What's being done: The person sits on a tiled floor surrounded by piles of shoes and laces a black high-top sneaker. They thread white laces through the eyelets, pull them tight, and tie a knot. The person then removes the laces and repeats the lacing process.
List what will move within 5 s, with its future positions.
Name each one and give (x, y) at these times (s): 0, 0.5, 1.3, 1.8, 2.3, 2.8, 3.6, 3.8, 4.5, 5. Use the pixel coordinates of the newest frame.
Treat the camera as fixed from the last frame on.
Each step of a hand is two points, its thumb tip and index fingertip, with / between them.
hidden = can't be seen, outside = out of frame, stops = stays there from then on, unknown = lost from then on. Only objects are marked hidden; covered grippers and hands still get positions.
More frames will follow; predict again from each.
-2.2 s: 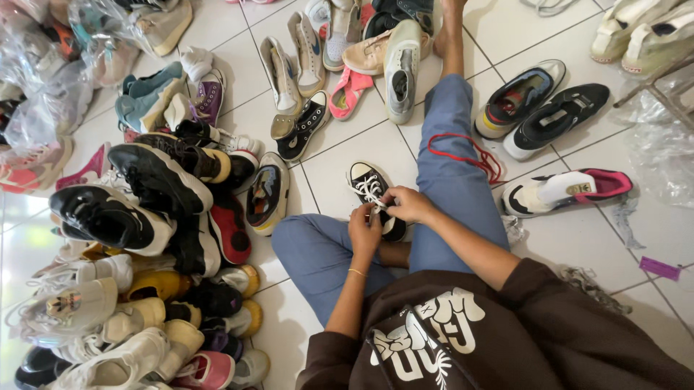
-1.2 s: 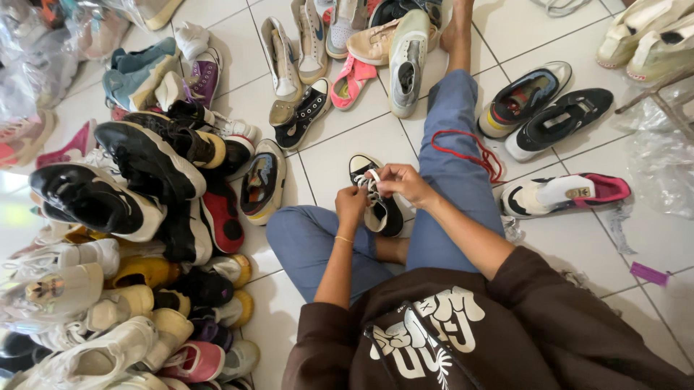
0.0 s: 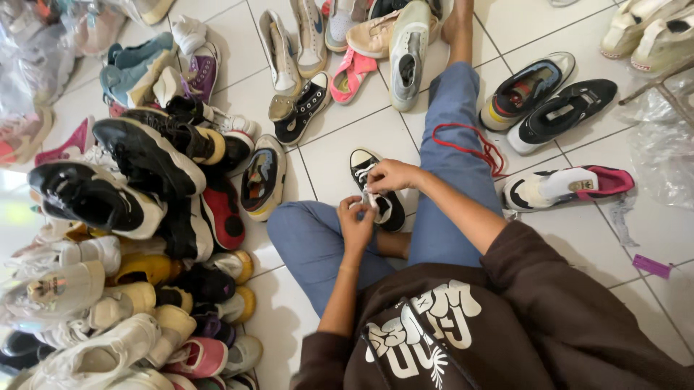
left hand: (373, 210)/(369, 212) (376, 204)/(372, 205) (365, 204)/(357, 194) (382, 197)/(377, 199) (361, 208)/(359, 211) (361, 182)/(367, 187) (365, 196)/(366, 200) (368, 191)/(370, 197) (353, 198)/(354, 201) (340, 215)/(343, 217)
right hand: (368, 193)/(370, 192) (370, 188)/(370, 188) (388, 186)/(381, 181) (389, 190)/(382, 191) (392, 189)/(389, 190) (387, 193)/(387, 192) (383, 193)/(382, 188) (386, 202)/(386, 198) (385, 196)/(388, 194) (396, 204)/(398, 200)

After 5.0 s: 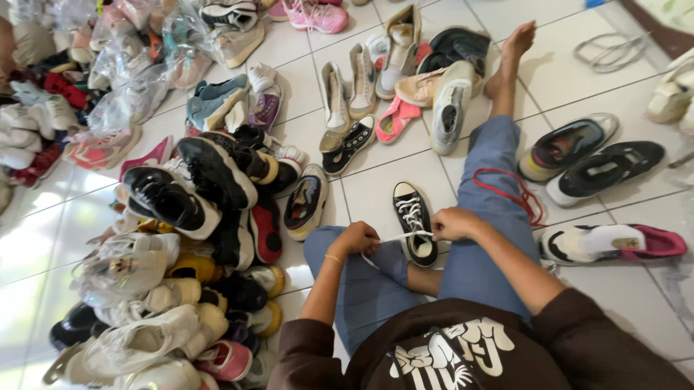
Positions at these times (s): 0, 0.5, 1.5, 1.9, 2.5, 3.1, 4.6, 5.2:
left hand: (379, 243)/(381, 245) (383, 215)/(384, 218) (393, 221)/(391, 211) (394, 223)/(391, 212) (391, 220)/(390, 209) (410, 209)/(406, 195) (416, 236)/(407, 220) (403, 257)/(399, 256)
right hand: (434, 238)/(436, 235) (421, 212)/(423, 212) (416, 216)/(416, 211) (414, 220)/(415, 210) (415, 218)/(418, 212) (419, 218)/(422, 214) (419, 234)/(422, 217) (431, 243)/(430, 234)

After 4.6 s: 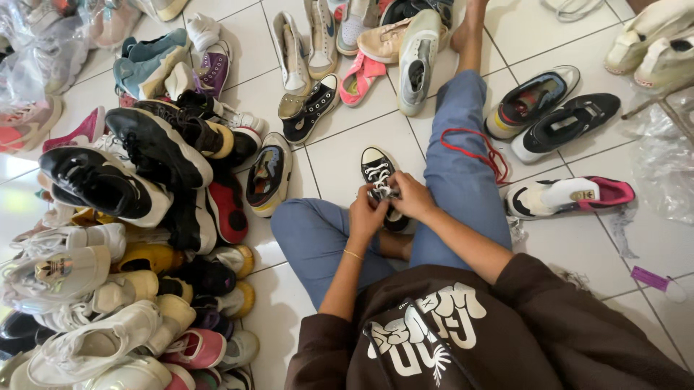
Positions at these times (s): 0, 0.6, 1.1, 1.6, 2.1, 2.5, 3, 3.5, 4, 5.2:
left hand: (385, 203)/(375, 188) (374, 226)/(369, 225) (372, 219)/(370, 202) (373, 199)/(377, 193) (361, 201)/(364, 199) (346, 204)/(345, 204) (383, 199)/(380, 197) (386, 196)/(386, 194) (384, 196)/(382, 195) (378, 204)/(380, 199)
right hand: (389, 201)/(390, 183) (400, 210)/(399, 200) (382, 203)/(382, 195) (381, 194)/(384, 192) (401, 184)/(399, 184) (405, 196)/(404, 195) (393, 197)/(399, 196) (394, 197)/(398, 196) (388, 198)/(389, 194) (393, 196)/(394, 193)

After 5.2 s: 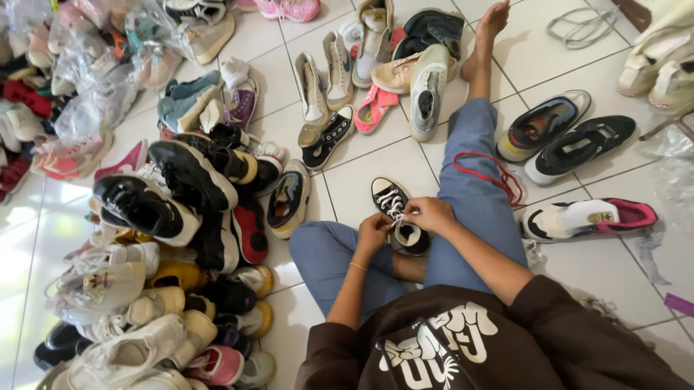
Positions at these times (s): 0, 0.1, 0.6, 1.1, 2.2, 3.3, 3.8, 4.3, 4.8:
left hand: (392, 225)/(393, 221) (389, 225)/(390, 220) (367, 221)/(370, 222) (360, 211)/(362, 209) (367, 217)/(367, 221) (365, 201)/(368, 202) (372, 210)/(373, 204) (375, 214)/(375, 207) (379, 216)/(378, 204)
right hand: (404, 217)/(406, 214) (407, 216)/(406, 214) (414, 212)/(417, 212) (411, 216)/(411, 215) (404, 213)/(401, 213) (399, 212)/(398, 207) (401, 216)/(401, 207) (396, 205)/(400, 196) (398, 210)/(397, 196)

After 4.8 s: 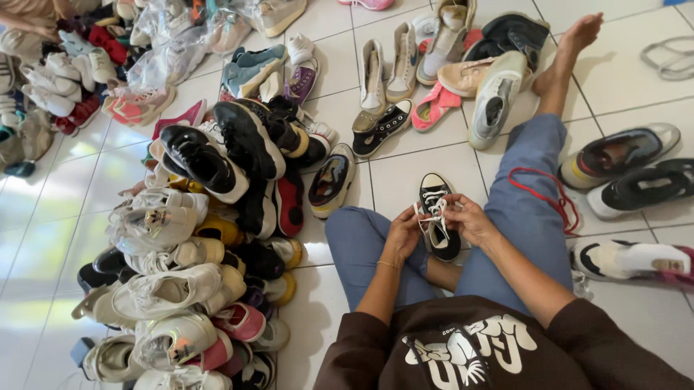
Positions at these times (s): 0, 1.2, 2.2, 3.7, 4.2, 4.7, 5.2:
left hand: (420, 215)/(421, 204) (438, 221)/(433, 204) (427, 214)/(425, 210) (424, 232)/(422, 226) (399, 212)/(396, 208) (404, 212)/(403, 211) (440, 233)/(431, 222)
right hand: (442, 213)/(444, 199) (438, 215)/(440, 206) (431, 219)/(430, 217) (447, 222)/(452, 203) (448, 203)/(468, 185) (437, 236)/(432, 216) (440, 231)/(450, 220)

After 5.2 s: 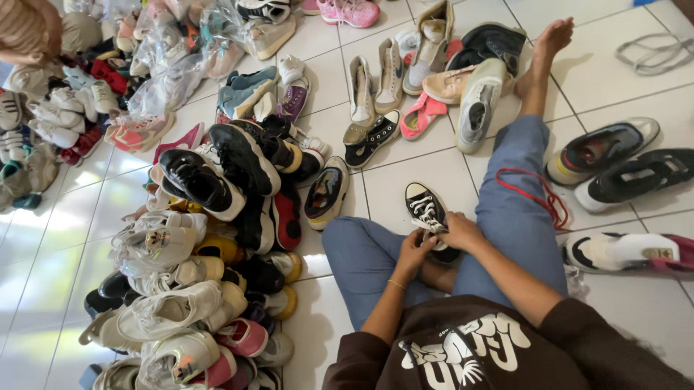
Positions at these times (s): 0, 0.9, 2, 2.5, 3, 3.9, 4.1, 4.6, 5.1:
black canvas sneaker with white toe cap: (432, 221) (388, 204) (325, 112) stops
unlaced black canvas sneaker: (372, 140) (372, 140) (393, 162) (418, 213) (422, 218) (424, 219) (426, 219) (429, 220) (428, 225)
white shoelace: (427, 218) (383, 201) (320, 105) stops
second white shoelace: hidden hidden hidden hidden hidden hidden hidden (437, 214) (438, 229)
left hand: (436, 237)/(428, 227) (392, 235)/(386, 219) (406, 188)/(401, 180) (422, 229)/(416, 242) (430, 225)/(421, 219) (425, 237)/(425, 238) (430, 224)/(431, 218) (436, 232)/(438, 232) (434, 246)/(433, 242)
right hand: (437, 235)/(446, 224) (470, 178)/(467, 168) (445, 201)/(446, 196) (423, 226)/(430, 215) (442, 228)/(427, 219) (453, 227)/(428, 220) (443, 227)/(438, 219) (447, 226)/(444, 222) (448, 222)/(445, 221)

